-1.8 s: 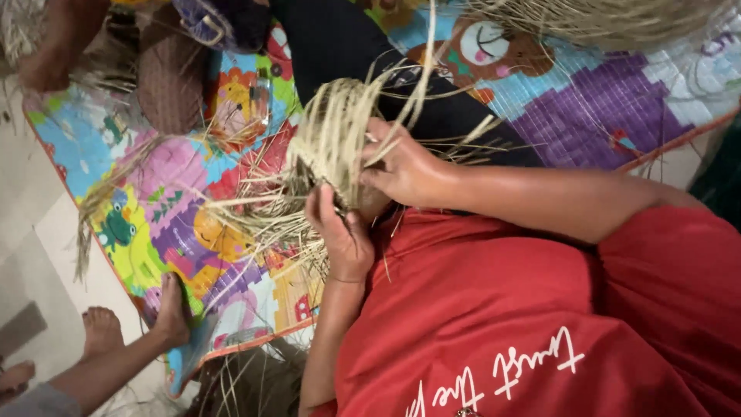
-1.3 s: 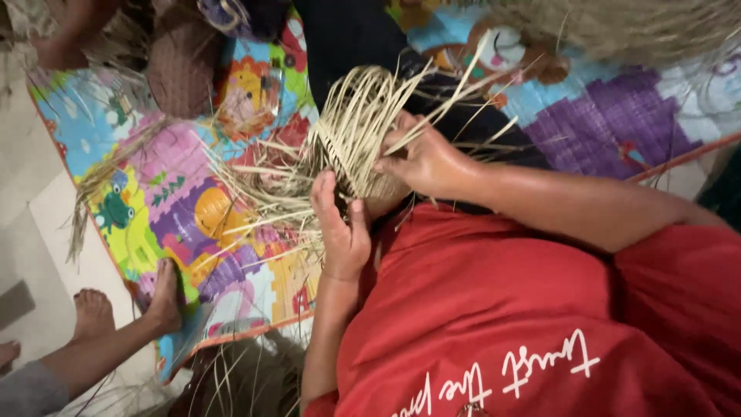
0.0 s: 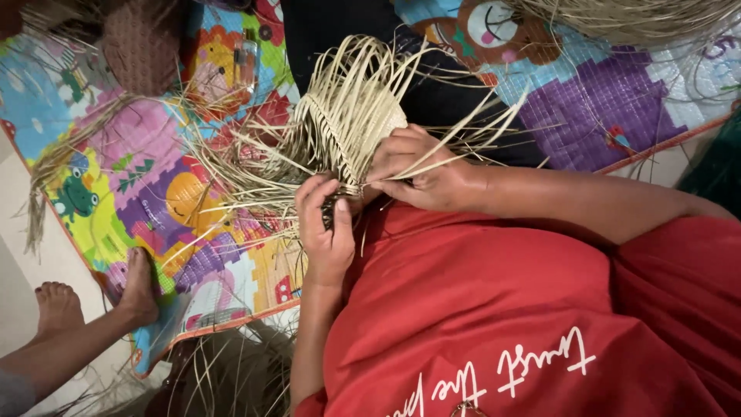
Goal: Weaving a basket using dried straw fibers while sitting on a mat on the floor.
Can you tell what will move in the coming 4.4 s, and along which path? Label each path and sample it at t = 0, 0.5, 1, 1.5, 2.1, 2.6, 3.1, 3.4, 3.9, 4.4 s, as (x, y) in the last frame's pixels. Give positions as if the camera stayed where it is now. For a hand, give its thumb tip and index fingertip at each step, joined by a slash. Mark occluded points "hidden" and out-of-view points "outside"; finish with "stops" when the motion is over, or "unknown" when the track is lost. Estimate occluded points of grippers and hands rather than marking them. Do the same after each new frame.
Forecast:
left hand: (342, 199)/(340, 181) (339, 199)/(339, 188) (364, 190)/(364, 192) (358, 192)/(361, 187) (364, 193)/(360, 189) (363, 192)/(358, 188) (359, 193)/(348, 184) (360, 194)/(347, 187) (360, 192)/(348, 185) (358, 194)/(350, 182)
right hand: (373, 183)/(366, 180) (379, 173)/(371, 171) (385, 191)/(374, 191) (372, 169)/(362, 167) (353, 205)/(346, 192) (379, 174)/(367, 164) (372, 194)/(364, 185) (365, 192)/(363, 183) (368, 192)/(379, 182) (380, 189)/(383, 183)

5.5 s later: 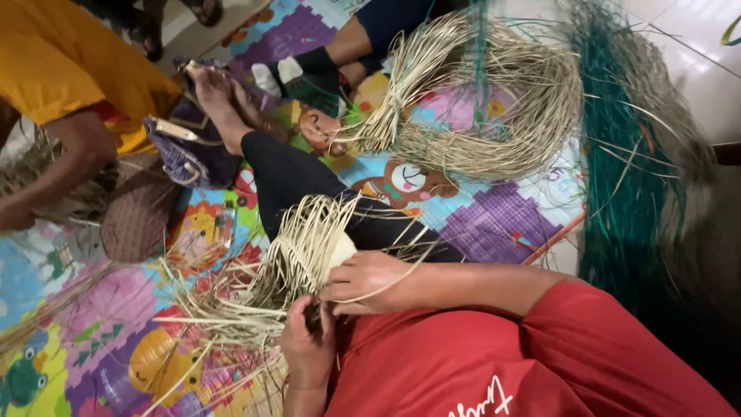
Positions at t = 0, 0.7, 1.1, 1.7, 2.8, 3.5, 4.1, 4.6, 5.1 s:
partly woven straw basket: (314, 250) (318, 262) (316, 271) (318, 262) (318, 257) (321, 267) stops
left hand: (326, 309)/(310, 296) (327, 310)/(324, 296) (331, 309)/(327, 296) (338, 320)/(335, 304) (333, 313)/(320, 314) (327, 322)/(322, 322) (324, 319)/(319, 317) stops
right hand: (339, 307)/(327, 292) (354, 248)/(347, 249) (373, 275)/(372, 274) (345, 305)/(339, 295) (312, 327)/(292, 304) (335, 260)/(324, 259) (339, 280)/(342, 276) (327, 307)/(326, 290) (326, 304)/(335, 302)

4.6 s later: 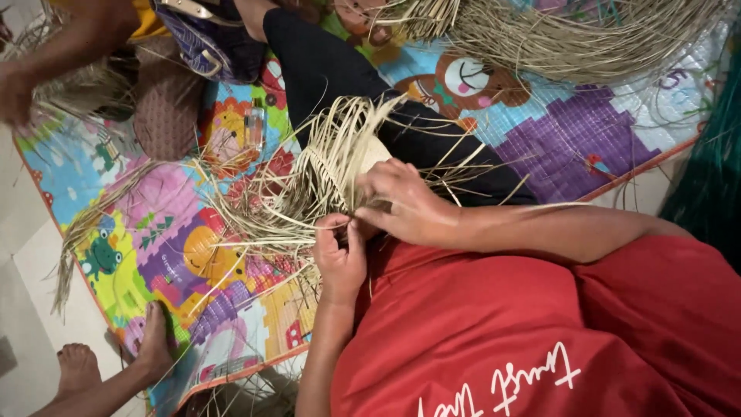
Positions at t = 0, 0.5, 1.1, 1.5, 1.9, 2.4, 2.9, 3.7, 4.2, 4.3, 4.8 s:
partly woven straw basket: (347, 166) (344, 167) (350, 173) (347, 174) (353, 180) (346, 170) (338, 170) (350, 164) (351, 182) (346, 174) (357, 168)
right hand: (356, 213)/(355, 195) (354, 209)/(365, 208) (384, 200)/(389, 201) (390, 195)/(381, 192) (512, 182)/(483, 143) (382, 228)/(362, 212) (346, 207)/(351, 196) (329, 229)/(321, 215) (358, 191)/(355, 159) (372, 214)/(367, 198) (364, 221)/(359, 217)

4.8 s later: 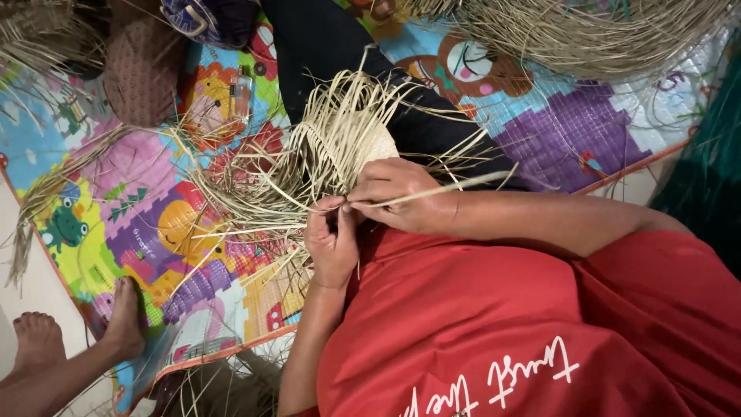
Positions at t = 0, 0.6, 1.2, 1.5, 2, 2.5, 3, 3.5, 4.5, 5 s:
left hand: (342, 205)/(341, 198) (268, 222)/(263, 225) (153, 354)/(99, 390) (352, 225)/(352, 209) (338, 182)/(334, 174) (341, 193)/(334, 183) (337, 198)/(336, 186) (338, 194)/(334, 184) (340, 196)/(344, 186) (340, 204)/(340, 191)
right hand: (354, 205)/(349, 200) (352, 198)/(349, 200) (357, 198)/(354, 197) (354, 197)/(349, 196) (357, 184)/(365, 183) (367, 172)/(369, 169) (388, 142)/(385, 140) (354, 197)/(353, 189) (376, 184)/(366, 181) (352, 184)/(346, 180)

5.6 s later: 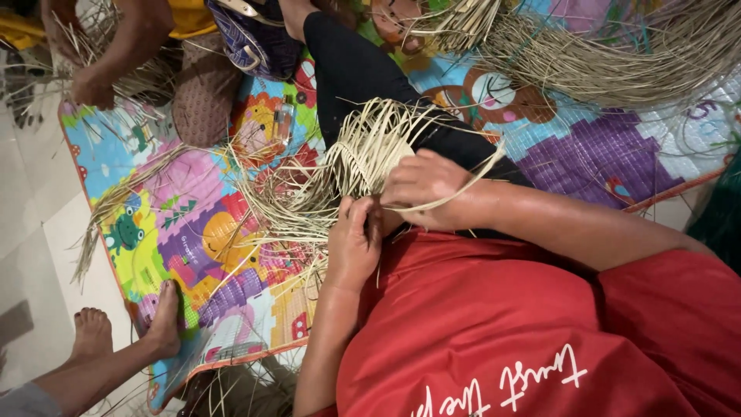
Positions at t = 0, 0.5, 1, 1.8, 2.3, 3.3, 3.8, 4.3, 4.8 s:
right hand: (386, 207)/(383, 202) (384, 206)/(389, 201) (371, 192)/(388, 182) (351, 187)/(357, 185) (344, 191)/(345, 192) (366, 171)/(359, 159) (391, 202)/(388, 198) (397, 171)/(403, 173) (408, 139)/(407, 142)

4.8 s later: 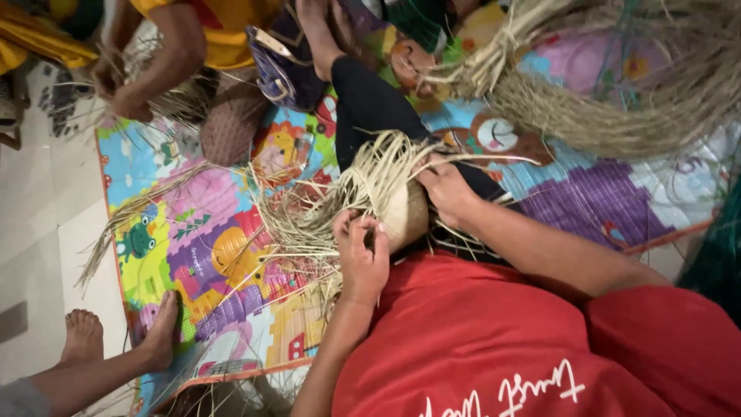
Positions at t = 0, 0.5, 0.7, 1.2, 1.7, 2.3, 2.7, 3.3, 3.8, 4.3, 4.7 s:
left hand: (382, 226)/(377, 225) (395, 244)/(387, 243) (390, 242)/(383, 242) (391, 236)/(383, 233) (385, 233)/(380, 231) (262, 267)/(262, 269) (336, 332)/(318, 326) (346, 314)/(329, 306) (336, 304)/(334, 305) (306, 285)/(304, 278) (291, 291)/(288, 292)
right hand: (413, 168)/(412, 171) (420, 174)/(419, 172) (421, 167)/(424, 166) (402, 225)/(403, 202) (386, 225)/(383, 220) (385, 221)/(383, 219) (384, 220)/(381, 216) (384, 218)/(385, 215) (377, 216)/(382, 215) (382, 219)/(383, 215) (391, 215)/(394, 210)

